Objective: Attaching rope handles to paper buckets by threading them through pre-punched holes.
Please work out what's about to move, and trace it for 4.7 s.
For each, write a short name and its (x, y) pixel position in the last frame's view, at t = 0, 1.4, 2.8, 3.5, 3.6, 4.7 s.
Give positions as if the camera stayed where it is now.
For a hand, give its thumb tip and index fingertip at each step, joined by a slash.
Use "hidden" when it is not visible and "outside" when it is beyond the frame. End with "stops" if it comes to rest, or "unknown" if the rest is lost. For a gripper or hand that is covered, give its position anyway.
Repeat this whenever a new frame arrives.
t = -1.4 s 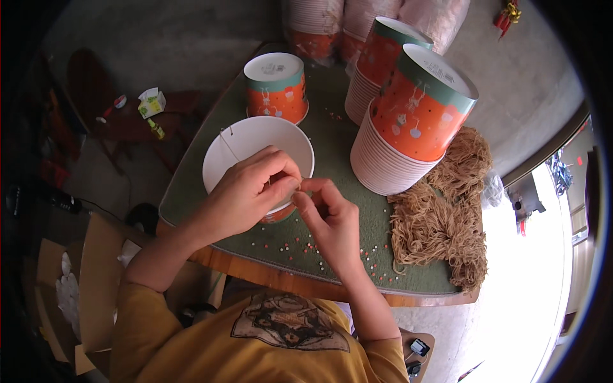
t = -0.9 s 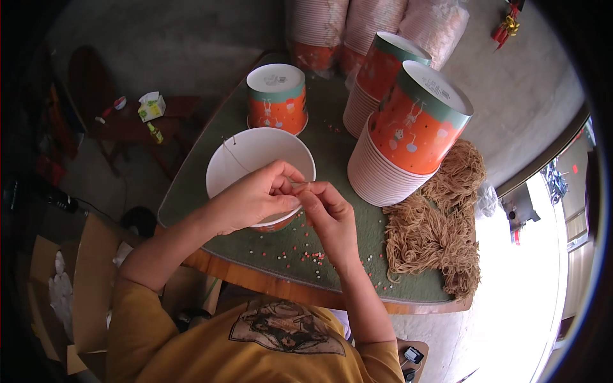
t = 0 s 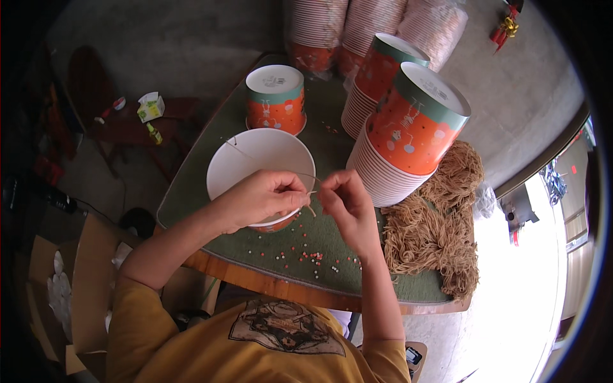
tan rope handle: (287, 172) (260, 172) (258, 177) stops
left hand: (306, 199)/(303, 206) (294, 206)/(305, 193) (277, 206)/(288, 197) (283, 212)/(287, 204) stops
right hand: (322, 195)/(325, 189) (302, 210)/(312, 206) (292, 215)/(299, 217) (291, 218)/(300, 218) (293, 215)/(299, 217) (297, 211)/(300, 213)

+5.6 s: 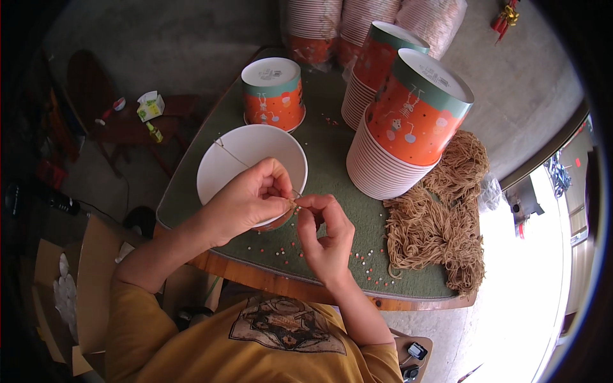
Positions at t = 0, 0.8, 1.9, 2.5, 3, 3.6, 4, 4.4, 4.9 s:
left hand: (289, 204)/(286, 191) (291, 204)/(286, 194) (275, 201)/(281, 191) (272, 204)/(277, 196) (277, 218)/(288, 211) (281, 218)/(280, 211) (280, 218)/(280, 211) (281, 217)/(281, 212) (284, 220)/(285, 215)
right hand: (299, 210)/(303, 206) (302, 205)/(301, 201) (291, 228)/(295, 224) (293, 230)/(293, 232) (300, 223)/(299, 227) (303, 226)/(307, 222) (303, 226)/(302, 219) (300, 223)/(299, 219) (303, 222)/(303, 216)

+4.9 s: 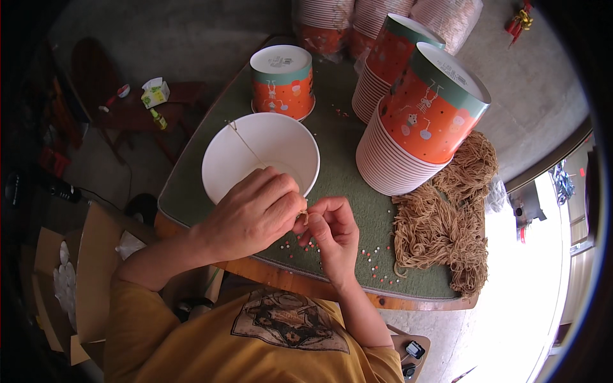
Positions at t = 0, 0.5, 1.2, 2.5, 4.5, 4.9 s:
right hand: (312, 216)/(312, 210) (304, 218)/(307, 213) (308, 213)/(306, 208) (301, 209)/(300, 208) (299, 211)/(308, 208) (307, 207)/(311, 205)

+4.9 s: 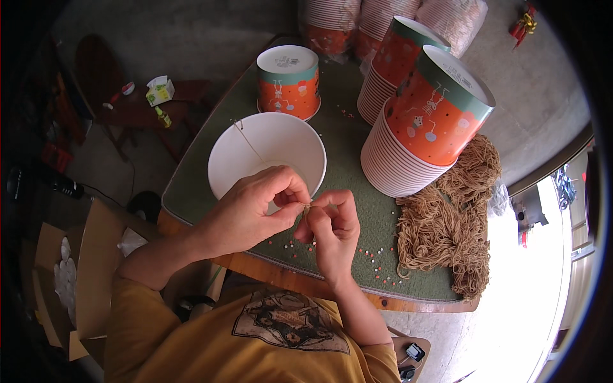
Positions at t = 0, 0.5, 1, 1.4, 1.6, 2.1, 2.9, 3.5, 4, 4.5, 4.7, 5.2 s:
orange and green paper bucket: (267, 160) (267, 162) (267, 161) (266, 163) (268, 163) (274, 164) (277, 158) (278, 149) (275, 97) (278, 37) (282, 47) (291, 75)
tan rope handle: (265, 166) (267, 166) (271, 165) (278, 173) (279, 176) (293, 186) (300, 179) (277, 135) stops
left hand: (295, 208)/(297, 202) (297, 209)/(302, 195) (296, 208)/(307, 190) (298, 215)/(312, 206) (292, 219)/(299, 211) (287, 233)/(290, 227) (278, 207)/(287, 208) (259, 203)/(264, 201) (244, 156)/(214, 73) (251, 65)/(223, 7) (265, 63)/(242, 13) (267, 74)/(254, 45)
right hand: (313, 208)/(316, 206) (317, 206)/(313, 202) (316, 207)/(314, 205) (309, 225)/(311, 223) (307, 232)/(312, 228) (296, 245)/(300, 234) (298, 241)/(298, 237) (302, 214)/(300, 192) (350, 78)/(340, 81) (333, 50)/(333, 55) (327, 50)/(324, 50) (326, 74)/(324, 77)

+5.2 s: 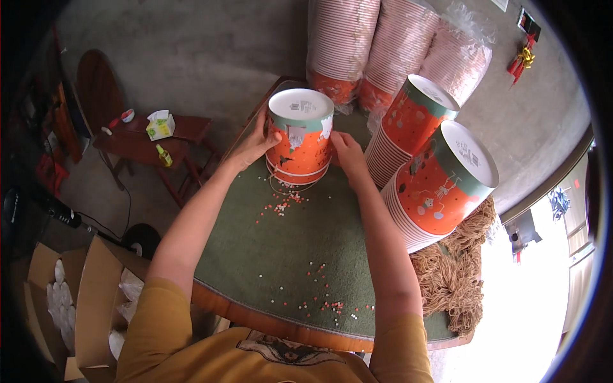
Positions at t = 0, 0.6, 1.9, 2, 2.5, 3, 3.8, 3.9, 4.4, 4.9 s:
orange and green paper bucket: (300, 135) (303, 152) (312, 161) stops
orange and green paper bucket: (446, 179) (446, 179) (441, 180) (439, 180) (472, 147) (377, 291) (337, 257) (323, 247) (327, 246) (334, 256)
left hand: (278, 138)/(262, 99) (295, 168)/(265, 132) (355, 244)/(342, 192) (403, 244)/(383, 184) (414, 230)/(387, 171) (325, 294)/(352, 278) (319, 277)/(326, 257) (318, 277)/(316, 263) (342, 293)/(343, 283) (353, 316)/(362, 294)
right hand: (332, 132)/(328, 133) (339, 143)/(326, 151) (447, 173)/(463, 158) (453, 166)/(460, 156) (509, 142)/(511, 136) (454, 317)/(456, 314) (375, 274)/(378, 275) (362, 275)/(369, 274) (424, 260)/(426, 259) (335, 321)/(337, 316)

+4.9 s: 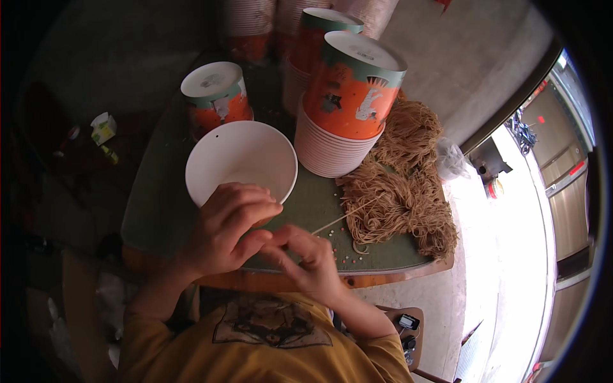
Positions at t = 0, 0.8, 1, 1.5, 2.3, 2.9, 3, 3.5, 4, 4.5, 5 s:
tan rope handle: (335, 221) (324, 242) (325, 241) (334, 234) (332, 236) (271, 193) (273, 189) (286, 180) (303, 208) (300, 207) (298, 179)
left hand: (278, 237)/(277, 207) (253, 255)/(241, 250) (256, 259)/(247, 249) (260, 221)/(267, 202) (267, 204)/(267, 207) (257, 179)/(257, 177) (264, 188)/(267, 180) (277, 192)/(278, 190) (282, 184)/(287, 179) (289, 189)/(290, 195) (290, 185)/(292, 190)
right hand: (268, 251)/(269, 246) (259, 254)/(256, 258) (263, 254)/(263, 254) (279, 214)/(284, 213) (275, 212)/(283, 212) (280, 198)/(282, 187) (269, 200)/(271, 193) (296, 172)/(285, 171) (279, 142)/(268, 145) (301, 185)/(306, 180) (289, 195)/(289, 200)

